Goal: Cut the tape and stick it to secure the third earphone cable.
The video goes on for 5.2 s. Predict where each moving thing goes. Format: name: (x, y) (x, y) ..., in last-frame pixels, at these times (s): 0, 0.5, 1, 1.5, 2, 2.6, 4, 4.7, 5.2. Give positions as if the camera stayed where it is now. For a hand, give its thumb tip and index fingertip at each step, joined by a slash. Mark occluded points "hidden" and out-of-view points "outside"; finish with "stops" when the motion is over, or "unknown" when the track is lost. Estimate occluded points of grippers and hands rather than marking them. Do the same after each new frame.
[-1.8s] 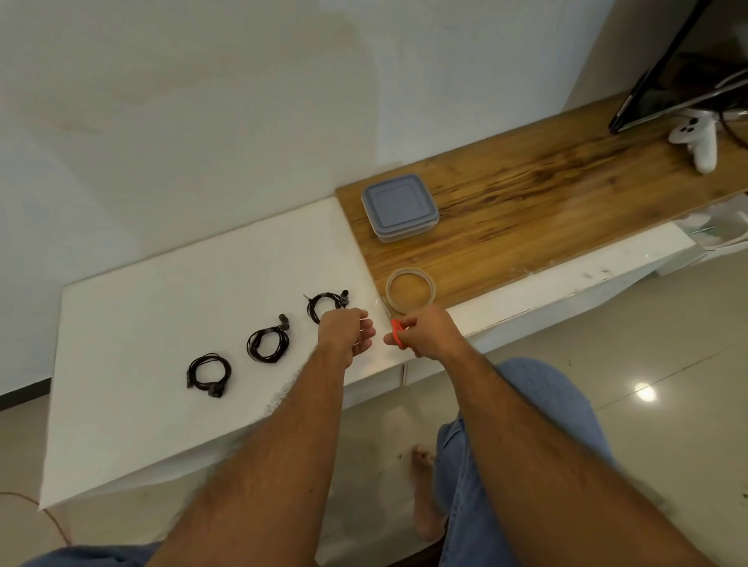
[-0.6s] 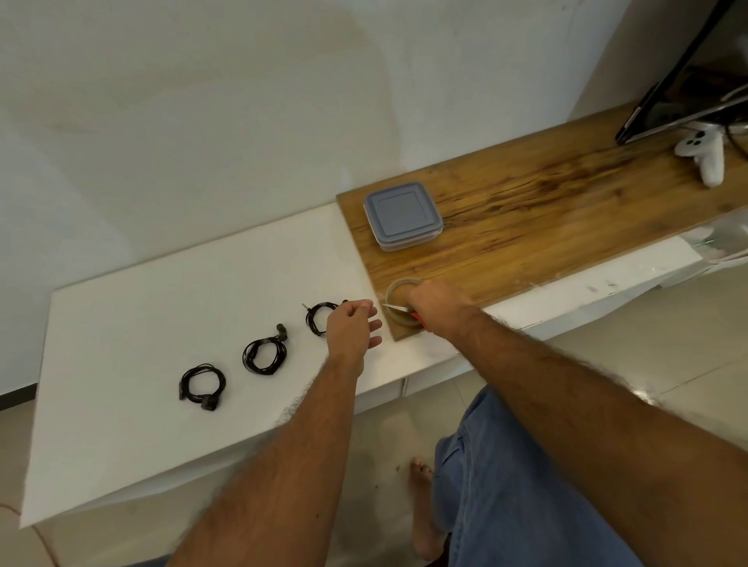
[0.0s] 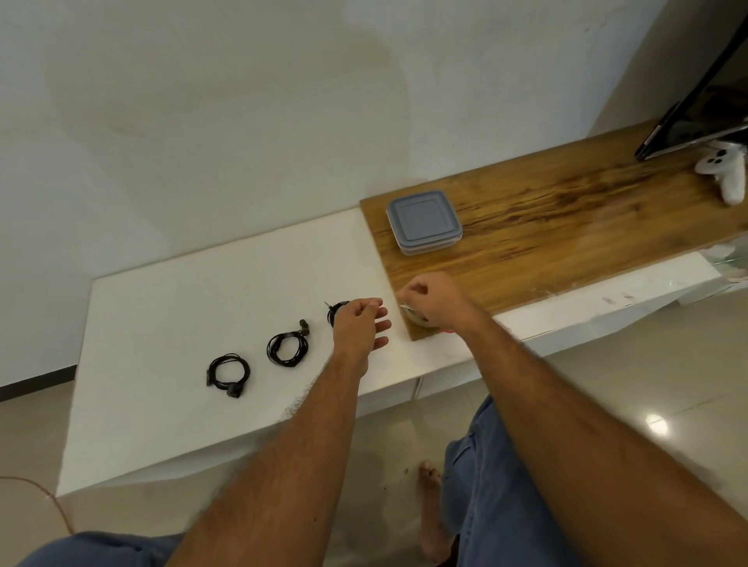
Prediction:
coiled black earphone cable: (228, 374) (228, 374) (228, 374) (229, 375) (229, 366) (231, 375) (227, 279) (152, 216) (136, 231)
small piece of clear tape: (382, 303) (353, 317) (308, 351) (309, 338) (301, 344) (272, 338) (181, 124) outside (9, 122)
left hand: (372, 303)/(381, 301) (337, 320)/(348, 321) (299, 367)/(308, 367) (217, 365)/(214, 373) (228, 382)/(231, 384) (223, 384)/(224, 392) (178, 231)/(203, 279) (23, 124)/(80, 200) outside/(59, 198)
right hand: (400, 294)/(404, 298) (360, 315)/(362, 316) (316, 343)/(314, 355) (313, 328)/(313, 333) (303, 338)/(304, 340) (282, 332)/(276, 334) (199, 115)/(176, 121) (37, 149)/outside (40, 107)/(22, 87)

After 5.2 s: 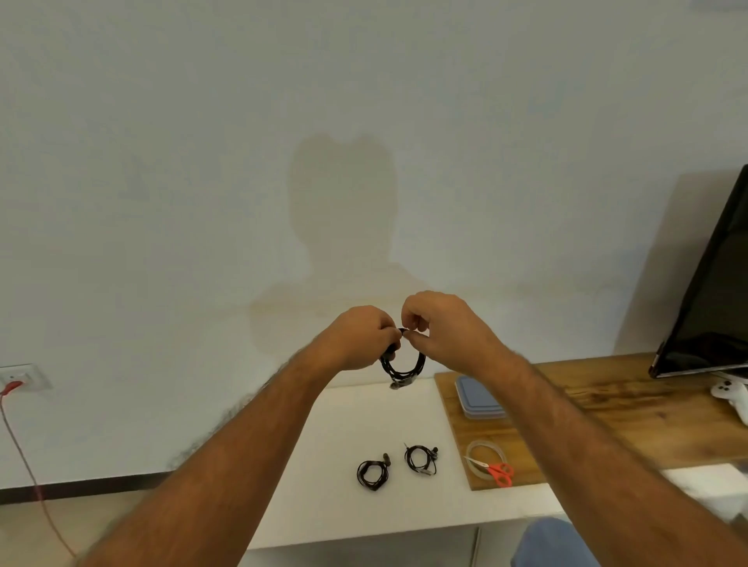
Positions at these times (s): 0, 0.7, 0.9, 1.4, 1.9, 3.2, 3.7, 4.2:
coiled black earphone cable: (403, 359) (409, 344) (406, 344) (398, 354) (401, 364) (403, 357) (396, 356) (394, 361)
left hand: (392, 328)/(397, 347) (403, 325)/(411, 331) (399, 323)/(408, 326) (388, 330)/(404, 329) (394, 336)/(410, 338) (401, 326)/(407, 332) (388, 335)/(392, 348) (387, 340)/(394, 346)
right hand: (408, 330)/(410, 327) (418, 315)/(418, 320) (415, 316)/(417, 320) (405, 318)/(402, 319) (410, 326)/(408, 328) (415, 327)/(405, 335) (403, 341)/(392, 330) (393, 329)/(389, 335)

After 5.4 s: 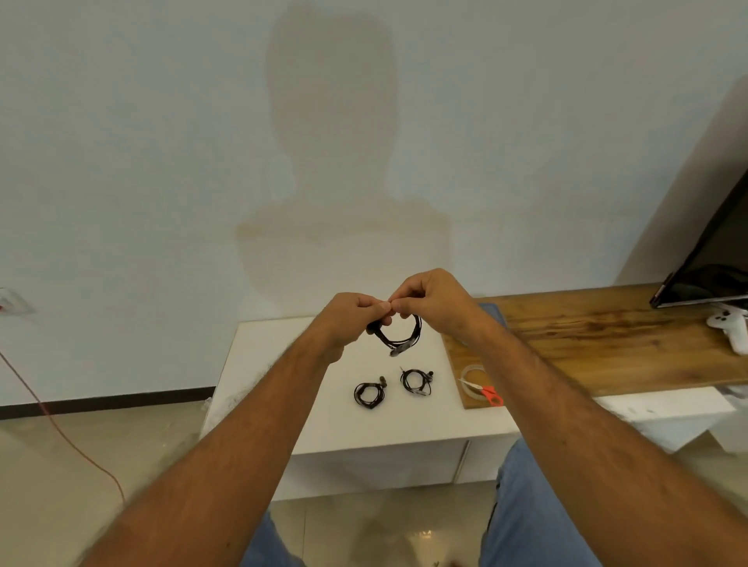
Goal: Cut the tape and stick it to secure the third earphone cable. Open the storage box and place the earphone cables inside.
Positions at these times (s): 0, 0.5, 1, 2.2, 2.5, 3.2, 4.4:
coiled black earphone cable: (396, 330) (407, 384) (406, 418) stops
clear plastic storage box: (496, 319) (496, 319) (496, 319) (496, 319) (496, 319) (487, 321) (431, 330)
blue-grey box lid: (492, 312) (492, 312) (492, 312) (492, 312) (492, 312) (486, 312) (430, 321)
left hand: (388, 306)/(393, 315) (397, 366)/(402, 372) (398, 403)/(397, 406) (402, 394)/(399, 393) (424, 363)/(422, 361) (463, 326)/(446, 321) (387, 311)/(412, 320)
right hand: (394, 305)/(392, 307) (411, 372)/(412, 370) (409, 406)/(409, 404) (425, 391)/(423, 392) (451, 366)/(449, 366) (504, 321)/(515, 317) (450, 338)/(451, 333)

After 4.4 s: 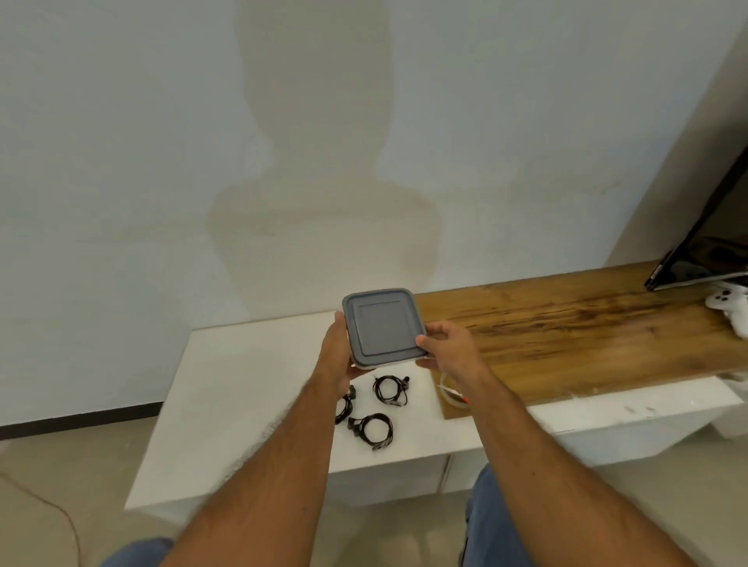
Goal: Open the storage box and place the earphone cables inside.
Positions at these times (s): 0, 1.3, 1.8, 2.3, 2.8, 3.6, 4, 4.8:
clear plastic storage box: (385, 339) (283, 460) (298, 447) (336, 448) (357, 435) (351, 427) (351, 423) (330, 360)
blue-grey box lid: (385, 326) (288, 445) (300, 435) (336, 422) (359, 413) (354, 406) (357, 399) (400, 337)
left hand: (338, 311)/(371, 319) (263, 392)/(299, 411) (272, 389)/(302, 405) (298, 376)/(327, 392) (324, 366)/(350, 374) (317, 363)/(338, 372) (315, 349)/(347, 359) (300, 353)/(306, 357)
right hand: (417, 340)/(419, 332) (262, 407)/(259, 392) (270, 397)/(269, 390) (287, 365)/(307, 381) (320, 348)/(329, 366) (308, 344)/(320, 360) (299, 330)/(321, 349) (396, 316)/(393, 321)

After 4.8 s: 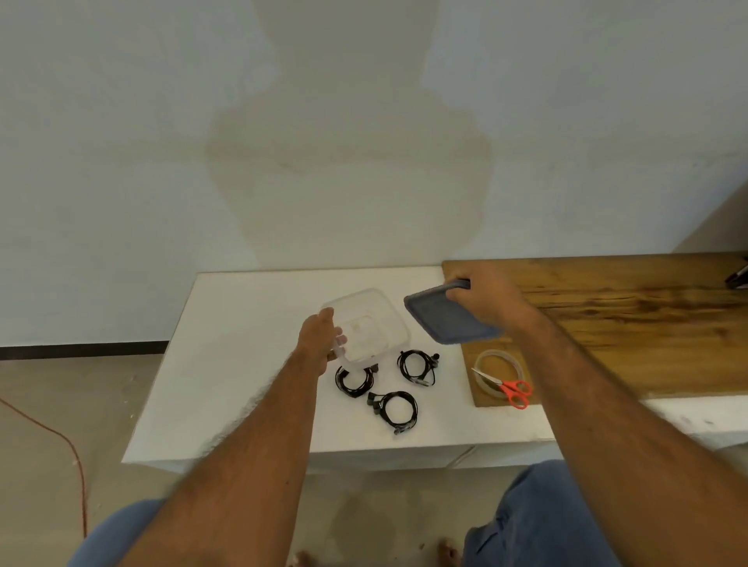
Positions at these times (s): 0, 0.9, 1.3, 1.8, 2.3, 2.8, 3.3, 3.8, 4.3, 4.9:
coiled black earphone cable: (396, 410) (396, 410) (396, 410) (396, 410) (396, 410) (396, 410) (396, 410) (396, 410) (406, 410) (408, 323)
coiled black earphone cable: (417, 366) (417, 366) (417, 366) (421, 373) (418, 337) (392, 326) stops
clear plastic storage box: (366, 327) (391, 302) (395, 307) (397, 309) (399, 314) (389, 309) (402, 316) stops
blue-grey box lid: (451, 312) (480, 307) (481, 315) stops
left hand: (330, 314)/(336, 319) (356, 293)/(358, 303) (361, 300)/(354, 309) (368, 315)/(350, 311) (375, 320)/(363, 315) (370, 318)/(365, 314) (361, 321)/(357, 317) (370, 379)/(372, 376) (395, 395)/(390, 399) (355, 337)/(355, 332)
right hand: (450, 289)/(445, 293) (469, 338)/(471, 335) (457, 338)/(460, 333) (435, 358)/(434, 356) (427, 320)/(422, 322) (398, 313)/(399, 315) (405, 303)/(402, 306) (416, 374)/(416, 376) (421, 400)/(419, 399) (422, 315)/(419, 317)

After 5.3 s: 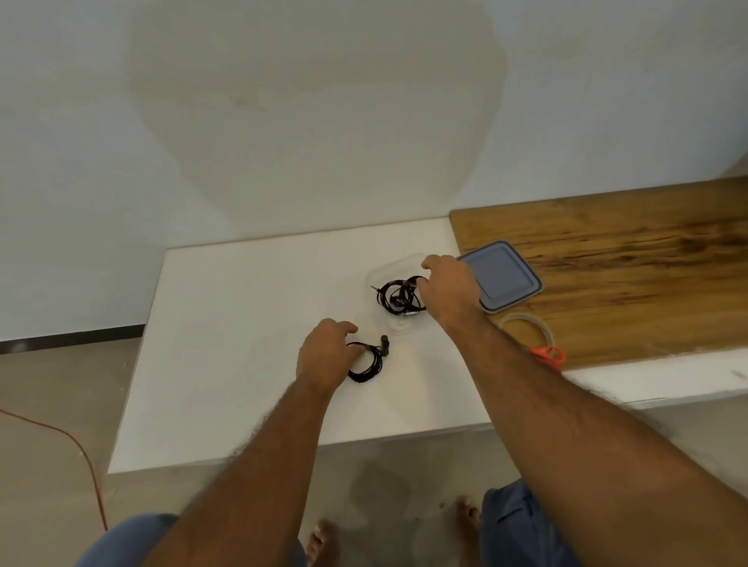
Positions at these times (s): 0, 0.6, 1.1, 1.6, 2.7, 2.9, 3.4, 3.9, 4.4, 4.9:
coiled black earphone cable: (365, 360) (375, 374) (410, 318) (408, 297) (406, 310) (406, 310) hidden hidden hidden hidden
clear plastic storage box: (400, 290) (400, 290) (400, 290) (400, 290) (400, 290) (400, 290) (400, 290) (400, 290) (407, 301) (408, 313)
blue-grey box lid: (501, 276) (501, 276) (501, 276) (501, 276) (490, 276) (489, 263) (422, 280) (407, 287) (401, 293) (401, 307)
left hand: (359, 343)/(353, 326) (366, 356)/(369, 355) (399, 304)/(399, 300) (389, 289)/(389, 297) (384, 294)/(379, 289) (395, 285)/(392, 286) (396, 282)/(399, 285) (380, 289)/(381, 284) (375, 290)/(355, 285) (371, 303)/(357, 301)
right hand: (425, 274)/(426, 264) (407, 325)/(412, 328) (419, 303)/(421, 300) (425, 282)/(423, 282) (526, 282)/(539, 292) (524, 251)/(528, 249) (408, 322)/(416, 313) (430, 278)/(440, 271) (428, 279)/(434, 275) (440, 303)/(438, 307)

